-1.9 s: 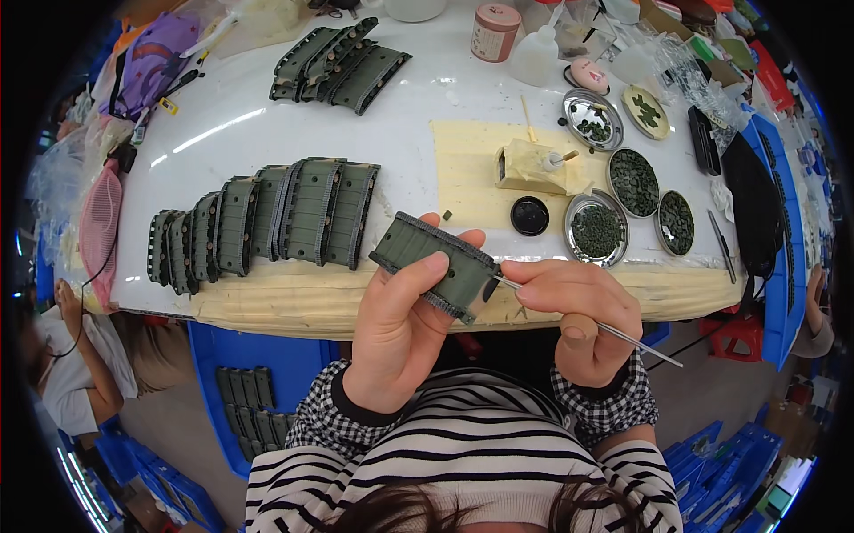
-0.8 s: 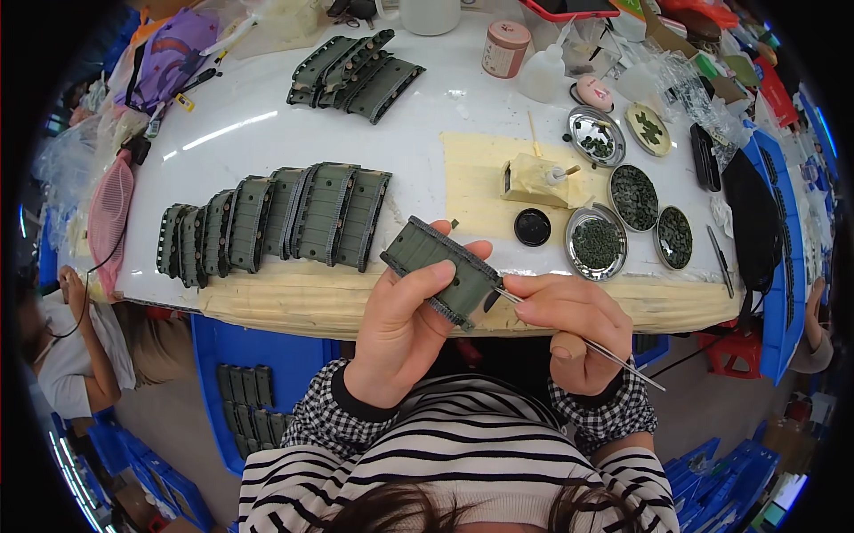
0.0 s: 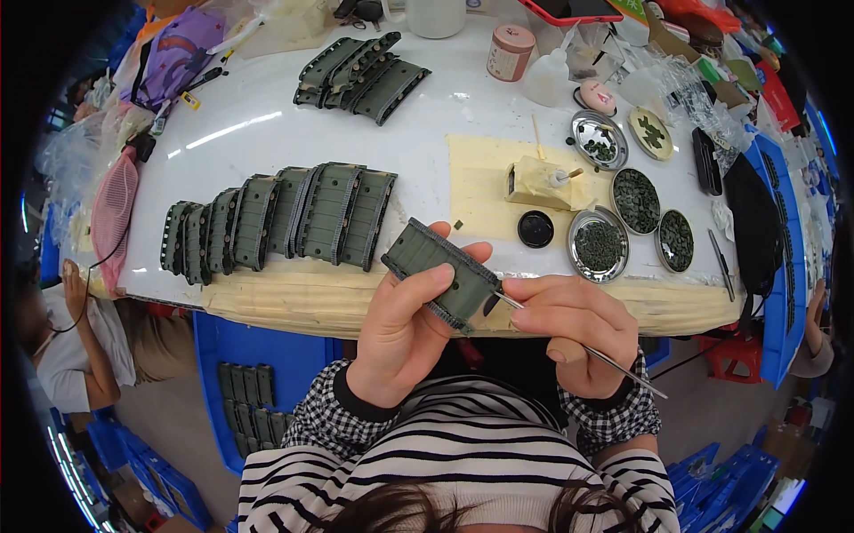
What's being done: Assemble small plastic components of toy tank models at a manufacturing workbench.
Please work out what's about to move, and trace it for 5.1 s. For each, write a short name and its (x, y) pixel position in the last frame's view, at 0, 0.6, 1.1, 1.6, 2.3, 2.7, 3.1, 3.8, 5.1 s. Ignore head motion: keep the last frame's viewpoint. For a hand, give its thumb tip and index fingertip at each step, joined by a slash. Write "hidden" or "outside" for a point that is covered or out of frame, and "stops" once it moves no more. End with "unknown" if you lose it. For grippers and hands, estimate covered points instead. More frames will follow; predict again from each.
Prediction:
green toy tank hull: (442, 274) (440, 277) (439, 280) (438, 280) (441, 280) (441, 279) (438, 282) (447, 282) (512, 285)
metal tweezers: (580, 344) (577, 349) (574, 353) (570, 360) (572, 353) (572, 352) (572, 354) (650, 248) (630, 283)
left hand: (439, 271)/(442, 227) (437, 272)/(439, 225) (436, 274)/(437, 227) (435, 277)/(435, 228) (437, 276)/(439, 227) (436, 279)/(444, 229) (435, 277)/(437, 229) (450, 283)/(452, 240) (503, 271)/(519, 288)

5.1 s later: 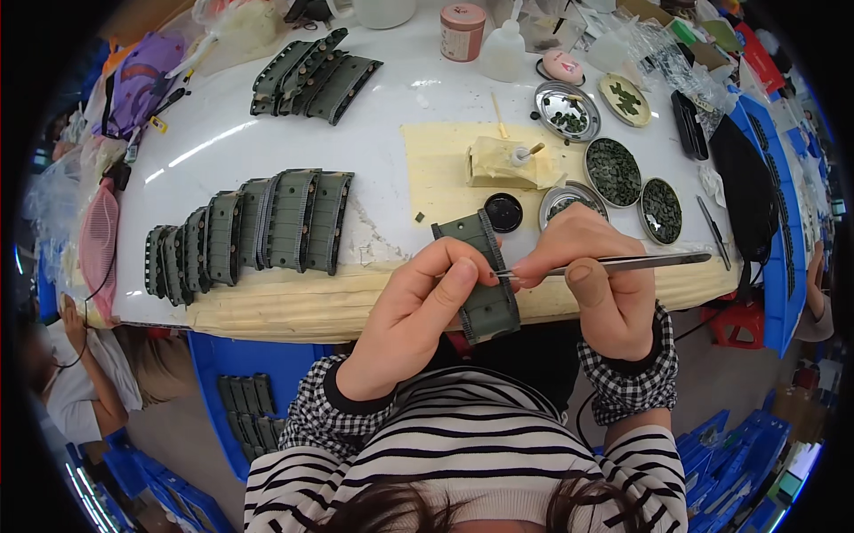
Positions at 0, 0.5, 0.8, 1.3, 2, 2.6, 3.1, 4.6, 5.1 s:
green toy tank hull: (478, 276) (456, 281) (457, 283) (458, 283) (459, 283) (409, 270) (400, 283) (400, 255) (400, 255)
metal tweezers: (604, 264) (558, 341) (523, 372) (531, 366) (541, 361) (589, 233) (577, 230) (584, 237) (540, 323)
left hand: (465, 262)/(487, 278) (434, 254)/(454, 284) (430, 255)/(466, 273) (434, 257)/(469, 270) (438, 262)/(463, 285) (407, 279)/(405, 212) (377, 284)/(388, 227) (388, 243)/(369, 197) (386, 240)/(380, 197)
right hand: (559, 262)/(529, 265) (486, 357)/(487, 297) (464, 371)/(466, 313) (469, 367)/(467, 309) (476, 367)/(473, 308) (552, 214)/(534, 212) (541, 213)/(526, 211) (545, 221)/(529, 217) (486, 323)/(462, 302)

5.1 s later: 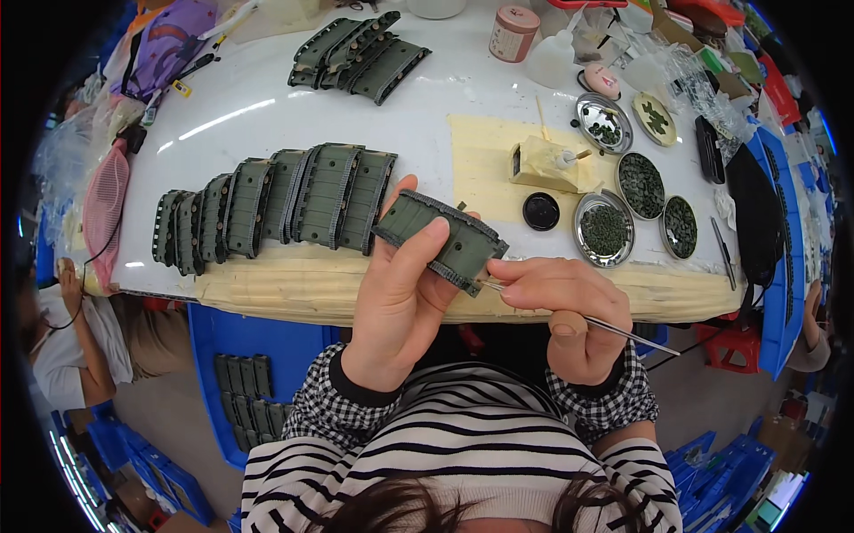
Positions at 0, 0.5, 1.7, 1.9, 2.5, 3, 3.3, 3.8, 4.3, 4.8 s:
green toy tank hull: (440, 241) (441, 240) (441, 243) (441, 243) (441, 247) (460, 242) (462, 225) (473, 232) (473, 240) (472, 244)
metal tweezers: (582, 317) (582, 315) (564, 340) (563, 340) (573, 340) (624, 348) (616, 361) (604, 369) (577, 359) (577, 362)
right hand: (530, 314)/(509, 291) (532, 305)/(508, 289) (509, 343)/(500, 303) (508, 341)/(500, 303) (539, 348)/(515, 304) (634, 386)/(577, 315) (600, 394)/(570, 317) (533, 377)/(547, 318) (518, 366)/(529, 302) (514, 362)/(528, 297)

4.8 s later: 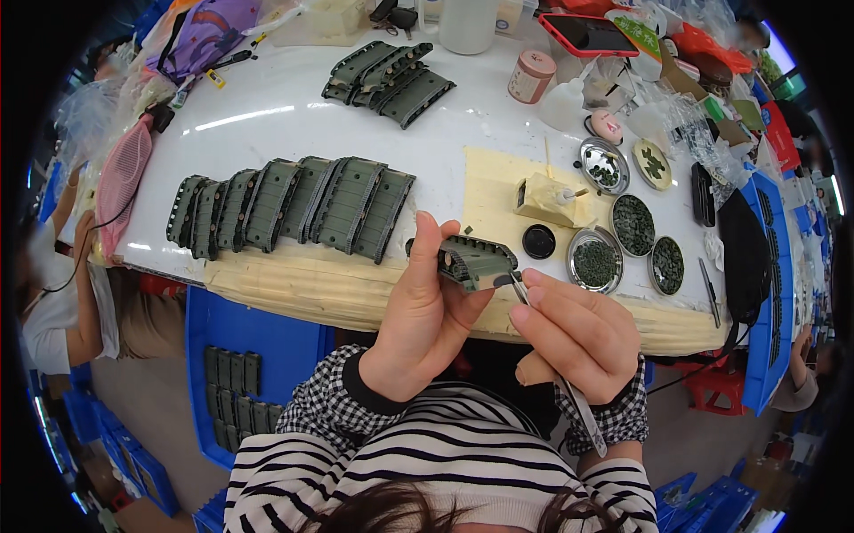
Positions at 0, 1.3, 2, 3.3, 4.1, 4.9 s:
green toy tank hull: (475, 263) (468, 259) (459, 257) (458, 256) (473, 258) (472, 258)
metal tweezers: (562, 369) (586, 351) (574, 363) (576, 348) (568, 365) (559, 368)
left hand: (409, 218)/(460, 227) (408, 213)/(467, 197) (440, 233)/(452, 171) (439, 228)/(450, 178) (409, 209)/(486, 225) (407, 212)/(478, 226)
right hand: (506, 367)/(522, 309) (526, 360)/(530, 312) (521, 358)/(528, 319) (529, 345)/(525, 309) (509, 363)/(518, 304) (498, 357)/(510, 301)

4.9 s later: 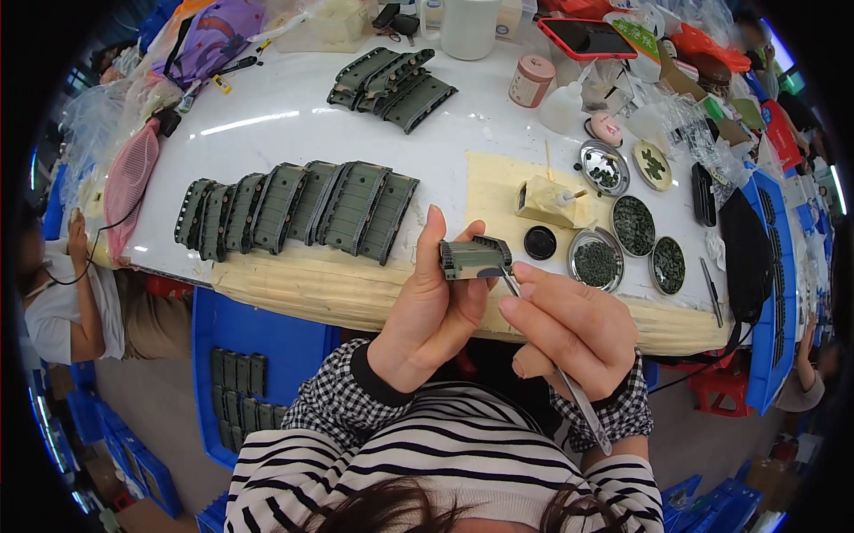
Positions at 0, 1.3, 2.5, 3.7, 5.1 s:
green toy tank hull: (475, 259) (510, 283) (501, 290) (468, 292) (469, 279)
metal tweezers: (559, 364) (603, 286) (605, 273) (679, 270) (651, 302)
left hand: (411, 214)/(480, 228) (458, 251)/(535, 263) (461, 257)/(529, 264) (476, 288)/(478, 255) (483, 280)/(478, 230)
right hand: (500, 354)/(511, 299) (536, 271)/(569, 255) (558, 226)/(574, 221) (668, 230)/(667, 209) (594, 262)/(597, 249)

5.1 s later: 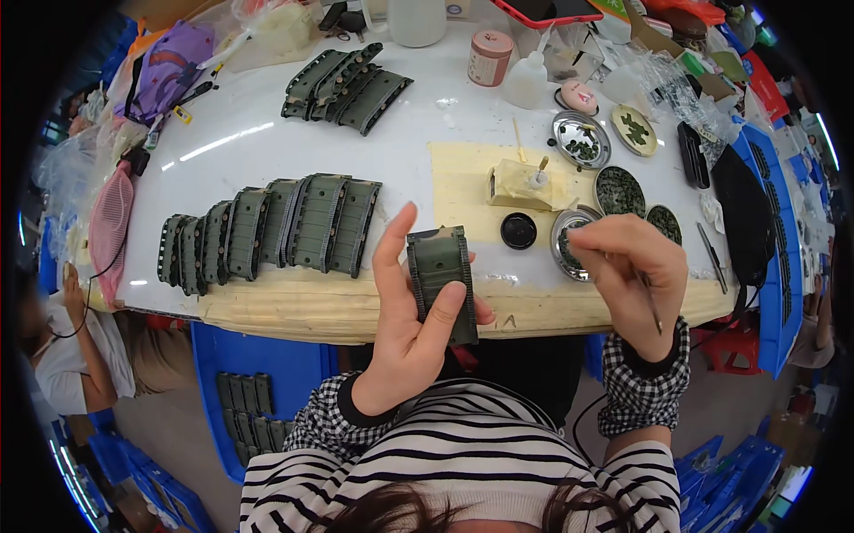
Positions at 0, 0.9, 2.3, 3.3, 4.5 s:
green toy tank hull: (442, 284) (455, 285) (463, 298) (433, 304) (450, 291)
metal tweezers: (646, 285) (549, 328) (575, 316) (674, 234) (694, 264)
tiny green plastic part: (567, 237) (495, 253) (494, 271) hidden hidden
left hand: (456, 284)/(446, 230) (459, 293)/(432, 224) (463, 315)/(384, 233) (440, 308)/(396, 223) (470, 310)/(488, 303)
right hand: (578, 247)/(579, 233) (513, 267)/(514, 247) (508, 283)/(504, 258) (659, 237)/(666, 230) (663, 240)/(664, 224)

